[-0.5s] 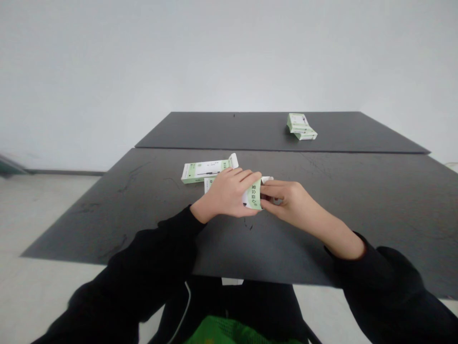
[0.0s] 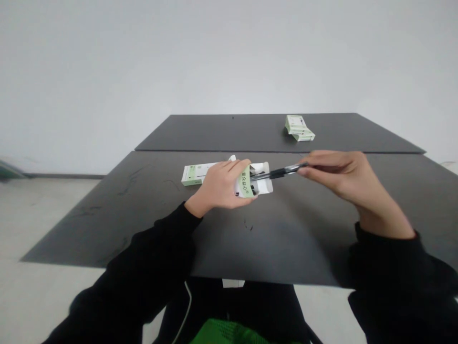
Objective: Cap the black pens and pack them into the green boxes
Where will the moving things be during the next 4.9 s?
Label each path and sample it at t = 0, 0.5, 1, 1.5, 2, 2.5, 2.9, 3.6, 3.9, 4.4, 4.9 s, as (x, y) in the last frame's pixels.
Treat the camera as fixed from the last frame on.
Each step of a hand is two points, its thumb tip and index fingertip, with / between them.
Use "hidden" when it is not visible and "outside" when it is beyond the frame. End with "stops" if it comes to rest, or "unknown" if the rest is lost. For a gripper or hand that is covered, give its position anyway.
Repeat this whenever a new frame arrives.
green and white pen box: (240, 183) (240, 176) (239, 180) (241, 174) (241, 176) (244, 181) (246, 179) (251, 192) (245, 187) (240, 190) (242, 191)
black capped pen: (272, 173) (283, 174) (281, 170) (278, 165) stops
black capped pen: (273, 176) (284, 178) (282, 185) (282, 185) (282, 185) (282, 185) (282, 185) (282, 185) (282, 185) (282, 185) hidden
black capped pen: hidden hidden (254, 179) (300, 141) (283, 176) (285, 175) (288, 173) (288, 173) (288, 173) (288, 173) hidden
left hand: (255, 196)/(251, 165) (254, 192)/(250, 161) (255, 194)/(250, 165) (251, 187)/(244, 157) (255, 190)/(249, 158) (260, 190)/(254, 160) (255, 187)/(250, 150) (255, 181)/(251, 156) (234, 170)/(243, 172) (233, 163)/(239, 170) (236, 167)/(242, 169)
right hand: (297, 173)/(294, 173) (301, 174)/(304, 179) (261, 184)/(257, 177) (324, 144)/(325, 151) (293, 168)/(293, 168) (265, 177)/(249, 163) (255, 179)/(242, 154) (258, 175)/(255, 162) (250, 186)/(254, 170) (254, 184)/(238, 171) (255, 178)/(244, 173)

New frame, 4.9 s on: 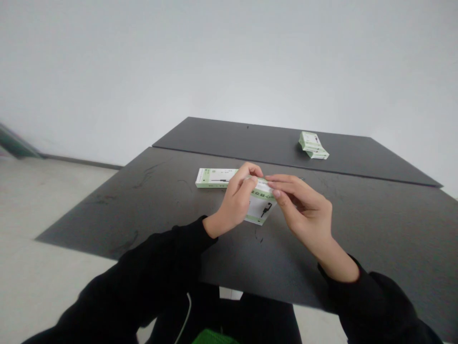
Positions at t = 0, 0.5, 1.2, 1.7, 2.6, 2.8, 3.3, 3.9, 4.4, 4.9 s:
left hand: (256, 179)/(261, 181) (259, 178)/(261, 185) (265, 185)/(258, 187) (255, 181)/(257, 184) (272, 182)/(264, 181) (268, 172)/(260, 183) (265, 177)/(274, 183) (266, 175)/(275, 185) (269, 178)/(274, 182) (262, 173)/(270, 178)
right hand: (274, 192)/(265, 187) (275, 188)/(271, 187) (270, 196)/(264, 192) (274, 196)/(259, 191) (268, 195)/(264, 171) (265, 198)/(264, 164) (271, 194)/(269, 172) (281, 196)/(273, 190) (270, 198)/(265, 185) (263, 206)/(289, 178)

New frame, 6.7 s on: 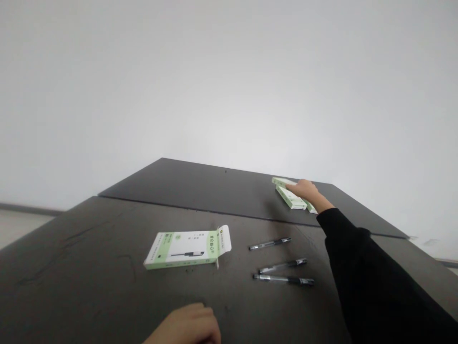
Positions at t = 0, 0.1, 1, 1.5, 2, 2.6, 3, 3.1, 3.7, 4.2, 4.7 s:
green and white pen box: (288, 184) (290, 173) (229, 278) outside outside (234, 281) (223, 268) (224, 270) (220, 270) (219, 270) (202, 274)
right hand: (285, 186)/(297, 185) (292, 183)/(302, 179) (230, 315)/(220, 280) (253, 323)/(238, 273) outside/(231, 320) (253, 269)/(243, 241) (248, 258)/(235, 260) (245, 263)/(232, 264) (246, 273)/(232, 275) (238, 271)/(228, 283) (305, 216)/(302, 221)

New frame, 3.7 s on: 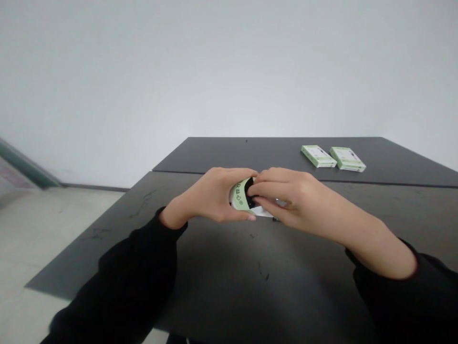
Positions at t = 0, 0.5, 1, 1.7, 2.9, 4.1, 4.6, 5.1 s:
green and white pen box: (240, 195) (237, 197) (224, 212) (246, 238) (250, 232) (246, 247) (354, 142) (345, 153)
black capped pen: hidden hidden (291, 167) (288, 191) (272, 179) stops
black capped pen: hidden hidden (296, 176) (290, 198) hidden (268, 210) stops
left hand: (260, 220)/(255, 191) (258, 219)/(252, 192) (253, 216)/(250, 183) (279, 244)/(262, 190) (272, 233)/(259, 187) (242, 199)/(238, 202) (240, 230)/(249, 224) unknown
right hand: (258, 197)/(250, 201) (254, 197)/(247, 206) (323, 164)/(321, 170) (299, 190)/(295, 187) (268, 207)/(253, 187) (242, 266)/(262, 204) (347, 151)/(359, 150) (337, 149)/(360, 143)

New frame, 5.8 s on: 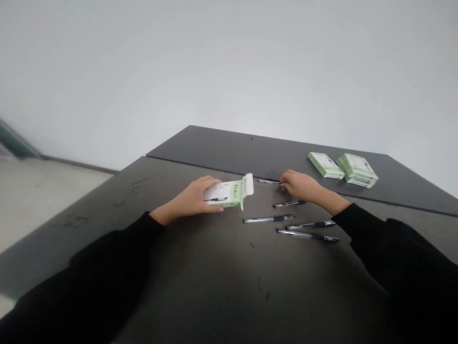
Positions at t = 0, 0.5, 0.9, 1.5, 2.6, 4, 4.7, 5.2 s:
green and white pen box: (223, 194) (225, 218) (218, 258) (226, 236) (228, 256) (224, 240) (219, 245) (222, 239)
black capped pen: (308, 235) (308, 235) (305, 233) (302, 231) (309, 252) hidden hidden hidden
black capped pen: (311, 226) (311, 226) (308, 226) (304, 226) (312, 255) hidden hidden hidden
black capped pen: (272, 182) (335, 210) hidden hidden hidden hidden hidden hidden
black capped pen: (269, 219) (269, 219) (269, 219) (269, 219) hidden (362, 245) hidden hidden
left hand: (223, 210)/(223, 186) (227, 254)/(238, 205) (229, 294)/(257, 227) (222, 262)/(249, 226) (222, 287)/(256, 248) (212, 262)/(248, 233) (216, 265)/(243, 240) (208, 257)/(247, 236)
right hand: (283, 183)/(280, 184) (318, 209)/(317, 200) (206, 241)/(212, 190) (308, 242)/(305, 244) (291, 250)/(297, 252) (361, 239)/(358, 227) (219, 229)/(227, 181) (306, 199)/(298, 193)

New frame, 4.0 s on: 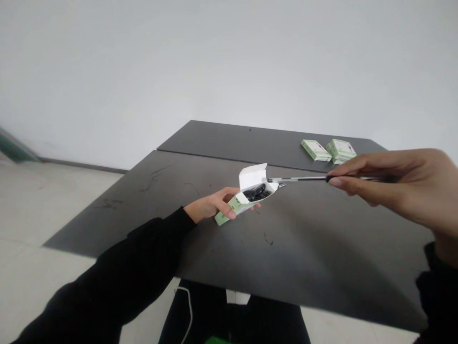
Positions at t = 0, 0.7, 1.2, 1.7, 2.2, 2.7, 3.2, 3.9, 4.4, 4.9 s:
green and white pen box: (240, 204) (236, 207) (239, 202) (239, 203) (235, 205) (238, 202) (248, 194) (246, 206) stops
left hand: (232, 218)/(256, 200) (235, 220)/(253, 204) (230, 215)/(256, 200) (230, 215)/(257, 198) (226, 212)/(252, 199) (240, 201)/(255, 194) (245, 182)/(245, 162) (242, 194)/(244, 173) (240, 193)/(243, 188) (245, 196)/(237, 177)
right hand: (329, 181)/(330, 179) (242, 184)/(240, 160) (300, 176)/(293, 172) (272, 184)/(261, 180) (259, 200)/(251, 194) (259, 193)/(254, 169) (263, 190)/(269, 175) (266, 194)/(259, 187) (267, 191)/(277, 173) (263, 186)/(255, 181)

